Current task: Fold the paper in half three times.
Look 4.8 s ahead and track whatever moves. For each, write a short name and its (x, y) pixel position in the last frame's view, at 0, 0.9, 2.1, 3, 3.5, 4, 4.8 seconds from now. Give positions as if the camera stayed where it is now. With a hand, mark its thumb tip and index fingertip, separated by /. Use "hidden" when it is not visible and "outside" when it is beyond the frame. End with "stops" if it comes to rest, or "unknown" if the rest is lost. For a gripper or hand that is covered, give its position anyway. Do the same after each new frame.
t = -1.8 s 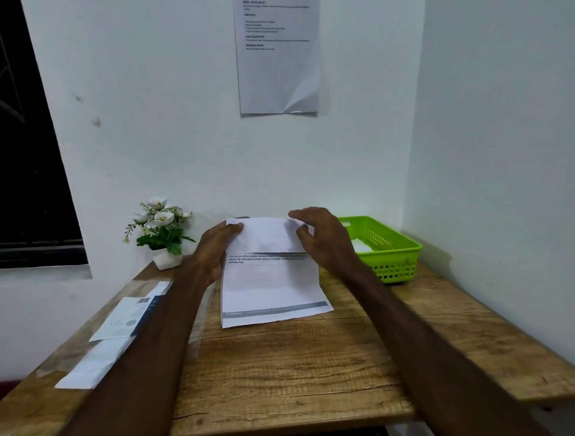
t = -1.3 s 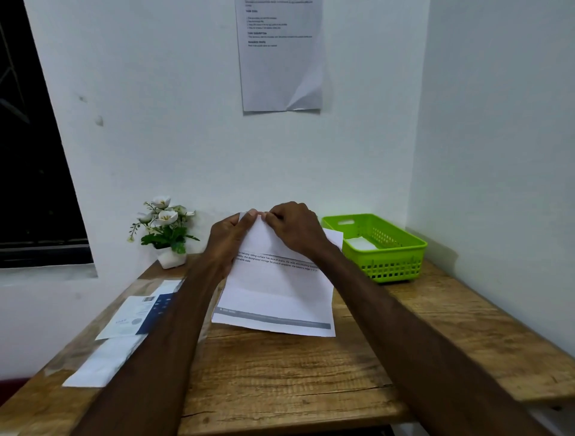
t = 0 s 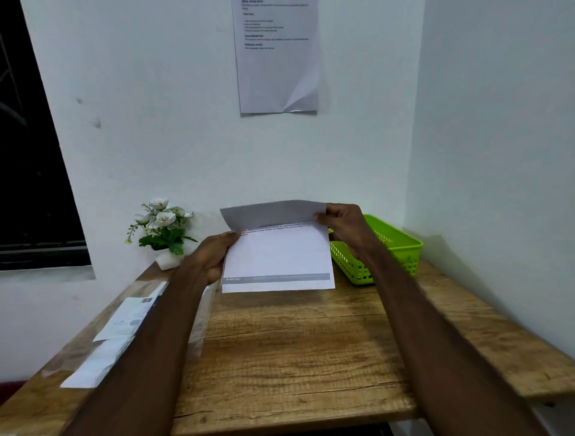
white printed sheet of paper: (278, 249) (280, 256) (273, 245) (269, 243) (277, 251) (288, 276) (264, 263)
left hand: (242, 235)/(249, 238) (252, 226)/(255, 226) (242, 212)/(245, 218) (233, 218)/(249, 235) (249, 230)/(254, 230) (269, 224)/(269, 233) (234, 242)/(222, 251)
right hand: (316, 219)/(310, 211) (306, 214)/(296, 211) (312, 224)/(309, 221) (327, 238)/(307, 226) (324, 221)/(310, 213) (275, 234)/(293, 250) (308, 249)/(311, 258)

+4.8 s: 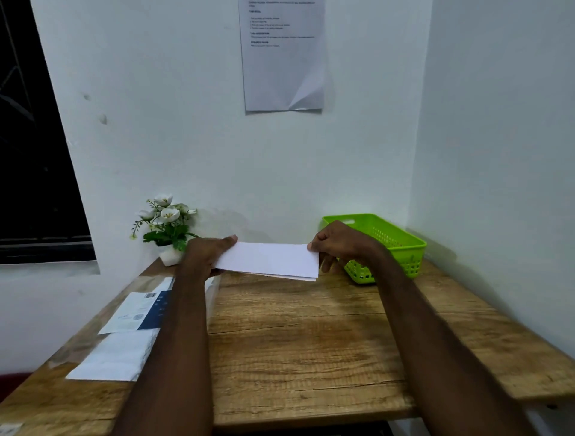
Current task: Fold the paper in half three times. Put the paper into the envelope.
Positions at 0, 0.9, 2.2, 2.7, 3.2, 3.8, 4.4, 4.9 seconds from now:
white printed sheet of paper: (270, 259) (284, 289) stops
long white envelope: (115, 355) (115, 355) (117, 351) (136, 281) (222, 246) (267, 207) (246, 241) (229, 292)
left hand: (238, 239)/(226, 248) (248, 248)/(242, 249) (170, 254)/(165, 263) unknown
right hand: (311, 247)/(314, 256) (259, 277)/(261, 278) (144, 343)/(151, 335) (181, 237)/(175, 240) (282, 163)/(266, 156) (326, 180)/(313, 182) (277, 256)/(278, 264) (291, 265)/(295, 277)

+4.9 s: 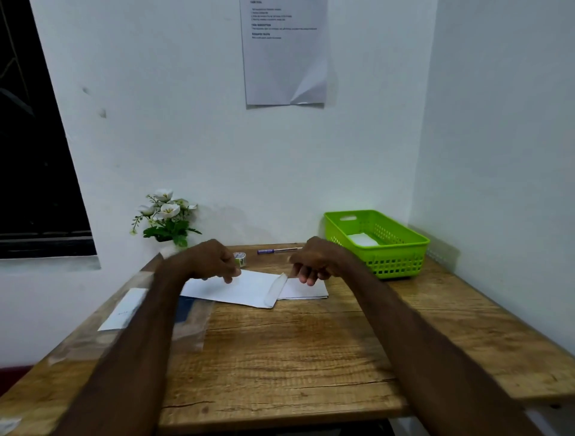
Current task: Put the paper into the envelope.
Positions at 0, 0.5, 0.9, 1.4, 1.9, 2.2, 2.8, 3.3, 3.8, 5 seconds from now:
white printed sheet of paper: (298, 290) (298, 288) (298, 289) (296, 276) (303, 227) (309, 244) (321, 263) (319, 264) stops
long white envelope: (229, 289) (210, 283) (206, 282) (206, 284) (203, 285) (203, 284) (202, 284) (202, 285) (206, 286) (198, 287)
left hand: (239, 271)/(236, 276) (281, 289)/(260, 286) (287, 293)/(258, 284) (279, 290)/(261, 285) (277, 288)/(261, 285) (278, 287)/(258, 285) (281, 286)/(257, 289) (276, 287)/(258, 287) (277, 288)/(267, 286) (275, 288)/(261, 290)
right hand: (292, 261)/(296, 274) (300, 291)/(314, 279) (297, 298)/(310, 280) (301, 274)/(305, 268) (331, 205)/(335, 214) (341, 218)/(340, 222) (352, 236)/(355, 237) (350, 236)/(352, 237) (351, 239)/(352, 243) (348, 240)/(351, 244)

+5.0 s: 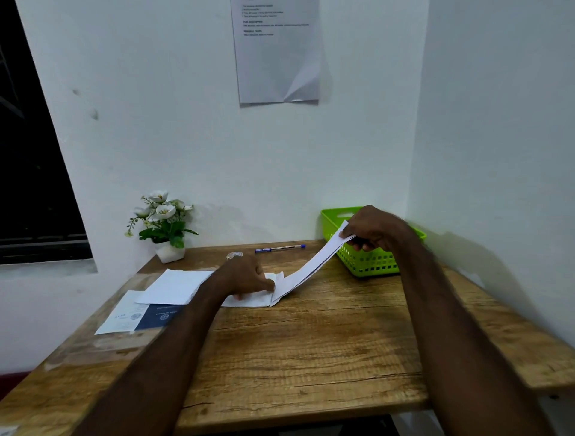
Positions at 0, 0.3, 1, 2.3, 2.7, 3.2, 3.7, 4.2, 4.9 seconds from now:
white printed sheet of paper: (312, 265) (311, 266) (309, 258) (287, 270) (279, 273) (276, 274) hidden hidden hidden
long white envelope: (196, 288) (200, 288) (197, 286) (199, 283) (201, 282) (208, 282) (209, 282) (212, 283) (207, 284)
left hand: (273, 286)/(260, 289) (273, 285)/(259, 289) (265, 279)/(255, 286) (264, 264)/(259, 277) (265, 266)/(260, 278) (270, 264)/(265, 277) (275, 264)/(267, 276) (271, 267)/(265, 280) (273, 260)/(267, 278)
right hand: (345, 237)/(348, 241) (345, 236)/(347, 240) (345, 233)/(344, 237) (306, 259)/(307, 266) (297, 260)/(301, 265) (286, 267)/(286, 269) (284, 277)/(274, 280) (290, 270)/(282, 274) (284, 274)/(277, 270)

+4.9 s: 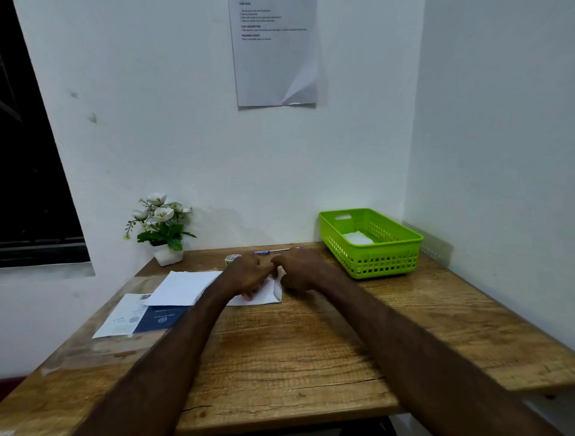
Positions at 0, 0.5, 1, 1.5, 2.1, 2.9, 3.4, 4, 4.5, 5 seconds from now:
left hand: (271, 262)/(265, 280) (271, 261)/(265, 282) (265, 267)/(257, 282) (263, 268)/(257, 282) (262, 269)/(256, 282) (264, 274)/(259, 283) (269, 266)/(266, 284) (278, 281)/(280, 278) (276, 281)/(281, 276) (280, 280)/(286, 276)
right hand: (282, 276)/(275, 272) (280, 279)/(277, 276) (274, 282)/(282, 284) (279, 287)/(286, 295) (294, 293)/(295, 302) (280, 283)/(289, 294) (296, 284)/(296, 296) (288, 277)/(292, 286) (276, 274)/(292, 287) (300, 282)/(298, 292)

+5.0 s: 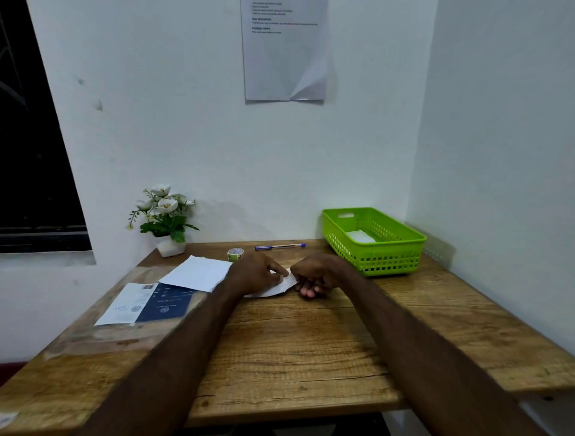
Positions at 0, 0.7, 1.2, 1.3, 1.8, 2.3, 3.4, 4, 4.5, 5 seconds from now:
long white envelope: (217, 276) (221, 278) (221, 281) (221, 280) (222, 283) (221, 285) (212, 296) (218, 298) (222, 289) (214, 277)
left hand: (282, 276)/(288, 272) (280, 273)/(290, 262) (279, 274)/(290, 265) (279, 273)/(291, 262) (282, 273)/(287, 260) (281, 274)/(286, 268) (285, 265)/(272, 269) (278, 265)/(267, 270) (284, 236)/(285, 240) (271, 221)/(273, 223)
right hand: (302, 278)/(300, 287) (273, 262)/(297, 270) (283, 266)/(302, 271) (284, 264)/(299, 268) (287, 266)/(295, 265) (302, 266)/(301, 273) (288, 280)/(295, 280) (286, 280)/(296, 279) (282, 244)/(291, 257) (279, 253)/(291, 265)

